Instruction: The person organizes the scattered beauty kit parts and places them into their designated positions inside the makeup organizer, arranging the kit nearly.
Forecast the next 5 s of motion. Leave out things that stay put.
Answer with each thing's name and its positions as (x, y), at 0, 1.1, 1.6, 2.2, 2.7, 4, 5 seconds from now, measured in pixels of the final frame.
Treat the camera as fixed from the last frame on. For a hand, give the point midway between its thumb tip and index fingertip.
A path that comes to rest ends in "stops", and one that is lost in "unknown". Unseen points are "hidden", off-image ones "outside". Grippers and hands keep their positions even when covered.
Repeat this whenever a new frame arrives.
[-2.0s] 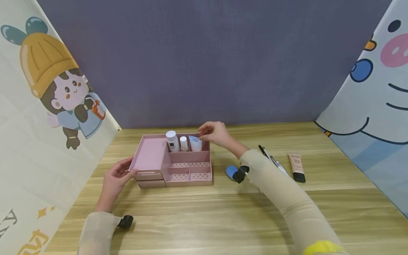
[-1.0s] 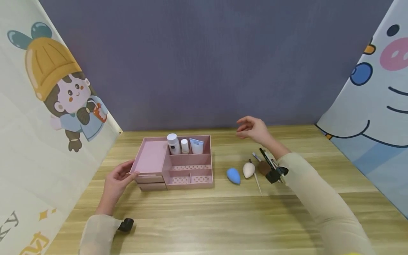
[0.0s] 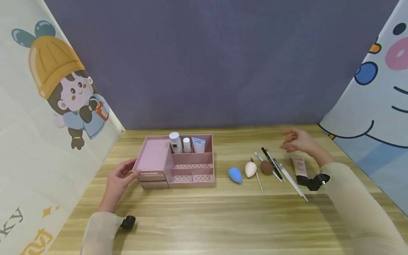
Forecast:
beige BB cream tube with black cap: (300, 169) (302, 169) (301, 167) (292, 152) (284, 141) (254, 136) (229, 131)
right hand: (285, 140) (306, 161) (304, 155) (298, 138) (291, 128) (262, 123) (235, 120)

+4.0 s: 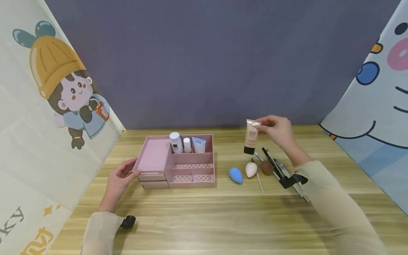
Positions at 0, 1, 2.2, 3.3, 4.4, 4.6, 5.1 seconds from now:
beige BB cream tube with black cap: (251, 137) (226, 132) (207, 127) (206, 141) stops
right hand: (260, 124) (233, 120) (213, 118) (209, 135) (208, 138) (212, 137) (226, 133)

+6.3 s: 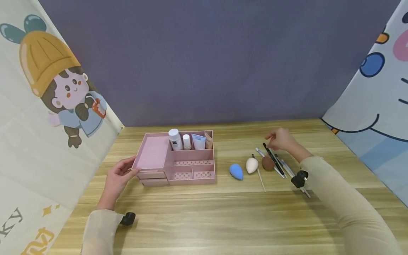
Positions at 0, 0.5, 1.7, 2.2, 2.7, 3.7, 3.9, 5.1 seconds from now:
black makeup pencil: (273, 159) (273, 158) (275, 152) (270, 148) (262, 148) (250, 155) (245, 158) (203, 163)
right hand: (270, 143) (271, 151) (270, 146) (264, 142) (255, 144) (242, 151) (236, 154) (196, 161)

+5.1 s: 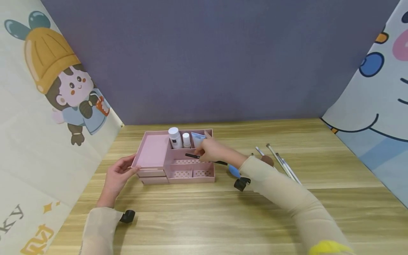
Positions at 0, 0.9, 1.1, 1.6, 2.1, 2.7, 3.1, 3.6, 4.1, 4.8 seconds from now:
black makeup pencil: (207, 159) (182, 155) (182, 156) (183, 161) hidden hidden hidden hidden hidden hidden
right hand: (199, 158) (186, 156) (187, 157) (189, 157) (189, 157) (193, 153) (206, 149) (221, 151) (231, 160) (238, 167)

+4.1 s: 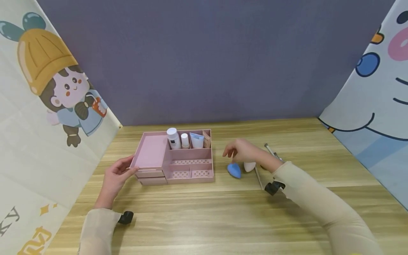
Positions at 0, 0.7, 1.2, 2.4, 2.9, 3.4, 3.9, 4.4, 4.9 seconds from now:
blue makeup sponge: (234, 170) (234, 171) (234, 170) (230, 168) (225, 165) (214, 163) (203, 164) (192, 164) (184, 166)
right hand: (230, 160) (238, 167) (238, 168) (232, 168) (227, 165) (217, 163) (205, 164) (191, 162) (183, 164)

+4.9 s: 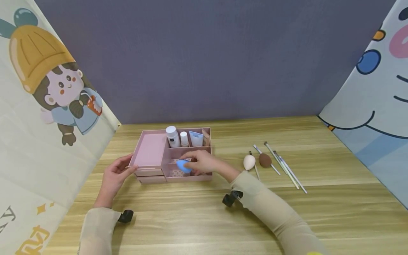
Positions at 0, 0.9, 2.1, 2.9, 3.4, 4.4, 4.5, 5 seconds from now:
blue makeup sponge: (184, 166) (175, 169) stops
right hand: (182, 164) (175, 168) (177, 172) (195, 161) (210, 159) (237, 159) (239, 159) (249, 161)

